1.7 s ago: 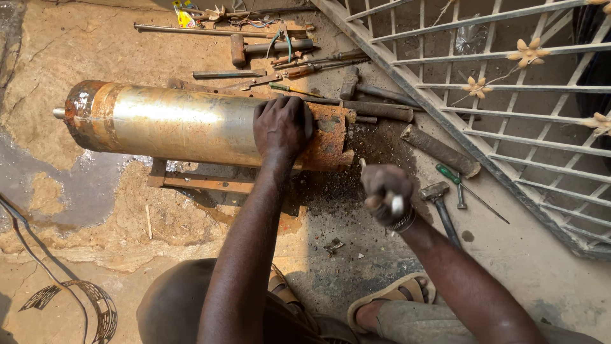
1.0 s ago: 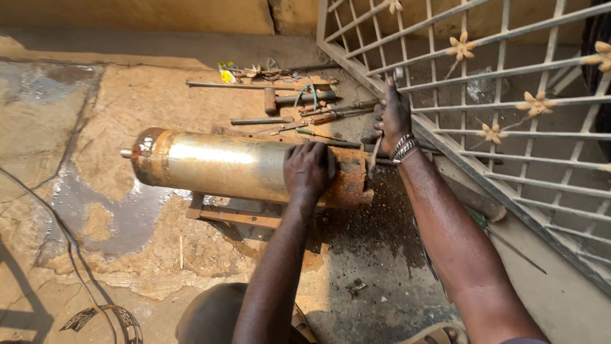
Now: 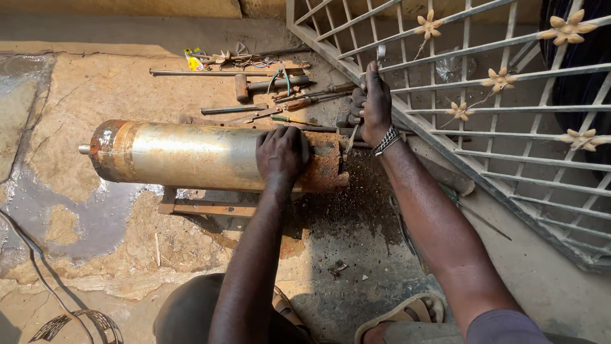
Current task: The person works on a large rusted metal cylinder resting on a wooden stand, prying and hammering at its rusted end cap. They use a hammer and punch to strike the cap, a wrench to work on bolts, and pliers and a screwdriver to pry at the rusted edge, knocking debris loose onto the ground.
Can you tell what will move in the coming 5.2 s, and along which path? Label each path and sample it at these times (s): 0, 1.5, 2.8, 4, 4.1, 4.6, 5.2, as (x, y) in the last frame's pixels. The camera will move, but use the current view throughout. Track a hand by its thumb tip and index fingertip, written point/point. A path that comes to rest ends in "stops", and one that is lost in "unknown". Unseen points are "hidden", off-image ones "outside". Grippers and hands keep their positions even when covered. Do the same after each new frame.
large rusted metal cylinder: (218, 157) (233, 156) (234, 155) (224, 155) (217, 155) (220, 156) (231, 159)
silver combination wrench: (365, 103) (351, 151) (356, 151) (364, 203) (414, 225) stops
left hand: (302, 135)/(297, 135) (306, 135)/(299, 129) (306, 136)/(298, 130) (303, 134)/(297, 130) (300, 134)/(295, 134) (337, 183)/(333, 137) (336, 170)/(338, 130)
right hand: (378, 61)/(367, 88) (346, 147)/(348, 143) (347, 153)/(348, 146) (347, 171)/(352, 175) (348, 197)/(356, 188) (365, 169)/(357, 164) (354, 175)/(330, 157)

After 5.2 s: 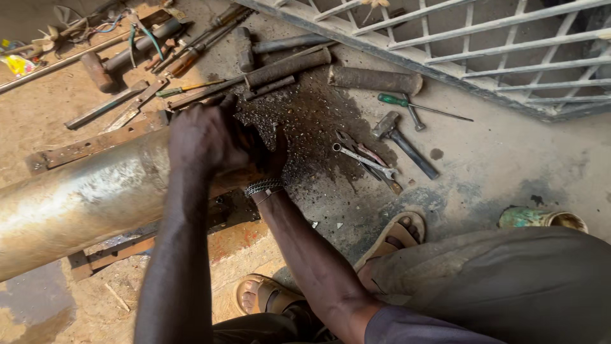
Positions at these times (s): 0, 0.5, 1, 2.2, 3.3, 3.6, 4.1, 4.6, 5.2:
large rusted metal cylinder: (110, 189) (103, 187) (86, 193) (101, 181) (99, 182) (98, 182) (117, 172) (116, 177) (84, 195)
pointed steel punch: (390, 182) (389, 180) (388, 178) (210, 202) (215, 237) (216, 227) (228, 147) (224, 157) (206, 206)
left hand: (250, 138)/(229, 88) (196, 114)/(184, 114) (191, 102)/(181, 115) (189, 98)/(185, 101) (188, 96)/(183, 108) (192, 97)/(182, 105) (255, 152)/(229, 94) (242, 142)/(229, 93) (219, 129)/(137, 70)
right hand: (281, 127)/(242, 120) (355, 155)/(357, 142) (399, 177)/(401, 163) (266, 127)/(274, 121) (271, 146)/(279, 139) (268, 142)/(274, 134) (250, 91)/(221, 89) (226, 116)/(208, 91) (281, 80)/(321, 29)

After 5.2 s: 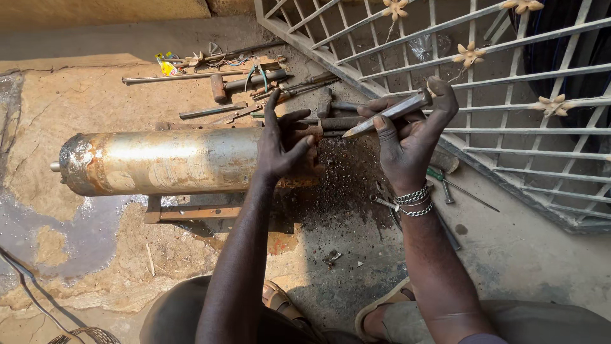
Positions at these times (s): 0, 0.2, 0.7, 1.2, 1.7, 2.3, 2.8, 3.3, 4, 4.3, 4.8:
pointed steel punch: (388, 114) (334, 137) (377, 125) (376, 133) (354, 150) (343, 162) (338, 123) (367, 125) (366, 146) (363, 145) (368, 150)
small sledge hammer with steel handle: (447, 229) (447, 229) (447, 229) (447, 229) (447, 229) (447, 229) (447, 229) (432, 206) (432, 209) (411, 209) (400, 202)
left hand: (311, 141)/(276, 91) (280, 123)/(244, 89) (282, 127)/(250, 92) (281, 125)/(250, 92) (278, 127)/(251, 94) (286, 131)/(278, 104) (349, 126)/(349, 126) (374, 132)/(370, 127) (384, 143)/(389, 144) (375, 142)/(380, 144) (380, 150)/(385, 147)
right hand: (374, 115)/(411, 92) (343, 128)/(365, 110) (356, 120)/(378, 108) (357, 131)/(380, 122) (355, 145)/(375, 135) (335, 156)/(350, 140) (423, 159)/(431, 145) (415, 194)/(425, 198) (457, 192)/(452, 182) (444, 186)/(437, 182) (437, 180)/(429, 173)

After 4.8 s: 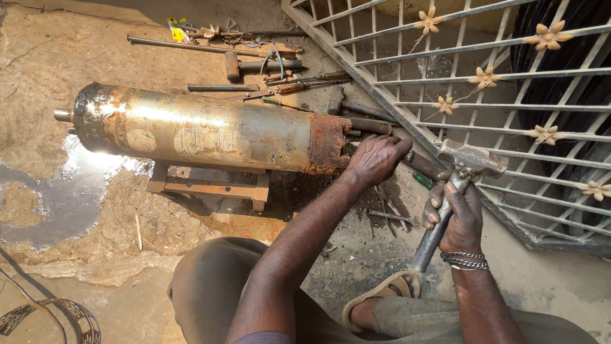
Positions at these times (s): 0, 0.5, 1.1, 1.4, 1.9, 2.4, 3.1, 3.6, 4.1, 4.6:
small sledge hammer with steel handle: (452, 193) (420, 189) (416, 194) (449, 195) (426, 199) (539, 223) (436, 198) (429, 198) (480, 198) (447, 198)
right hand: (452, 185)/(443, 178) (414, 179)/(415, 175) (433, 190)/(423, 190) (452, 188)/(438, 186) (428, 192)/(416, 190) (545, 229)/(519, 204) (439, 190)/(426, 189) (433, 192)/(420, 190) (468, 197)/(457, 192) (453, 190)/(438, 187)

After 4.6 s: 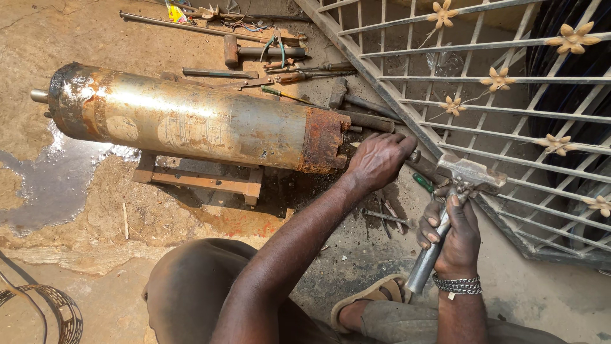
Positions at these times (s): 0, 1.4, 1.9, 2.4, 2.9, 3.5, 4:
silver combination wrench: (388, 217) (388, 217) (388, 217) (388, 217) (388, 217) (388, 217) (386, 201)
pointed steel punch: (385, 150) (386, 151) (379, 151) (378, 150) (386, 174) (393, 232) (410, 233)
small sledge hammer with steel handle: (449, 210) (448, 212) (434, 217) (427, 203) (408, 209) (416, 222) (419, 223)
left hand: (396, 154)/(404, 148) (401, 151)/(408, 150) (393, 152)/(398, 149) (390, 150)/(393, 146) (398, 182)/(385, 179) (400, 220)/(389, 213) (335, 97)/(346, 88)
right hand: (456, 198)/(440, 194) (457, 199)/(438, 197) (443, 201)/(426, 198) (443, 207)/(431, 204) (396, 203)/(398, 200) (408, 217)/(415, 207) (374, 209)/(387, 193)

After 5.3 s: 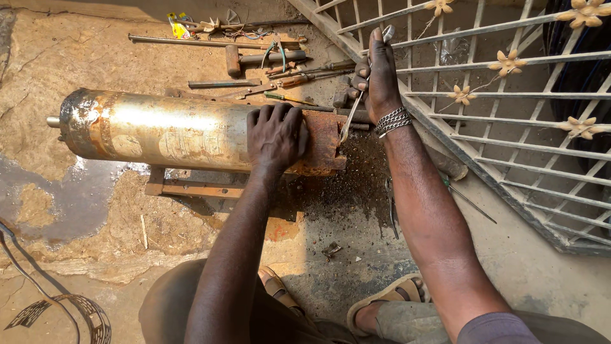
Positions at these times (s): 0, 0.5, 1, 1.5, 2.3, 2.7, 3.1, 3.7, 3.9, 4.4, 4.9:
silver combination wrench: (365, 86) (370, 85) (360, 88) (362, 174) (357, 92) (372, 122) (392, 91) (358, 95) (336, 207) (369, 87) (363, 149)
right hand: (379, 34)/(367, 50) (390, 34)/(378, 50) (360, 48)/(356, 64) (345, 187)/(356, 188) (380, 58)/(355, 82) (364, 118)/(359, 136) (415, 79)/(387, 93) (365, 65)/(355, 91) (320, 220)/(333, 213) (391, 56)/(367, 76) (353, 137)/(349, 152)

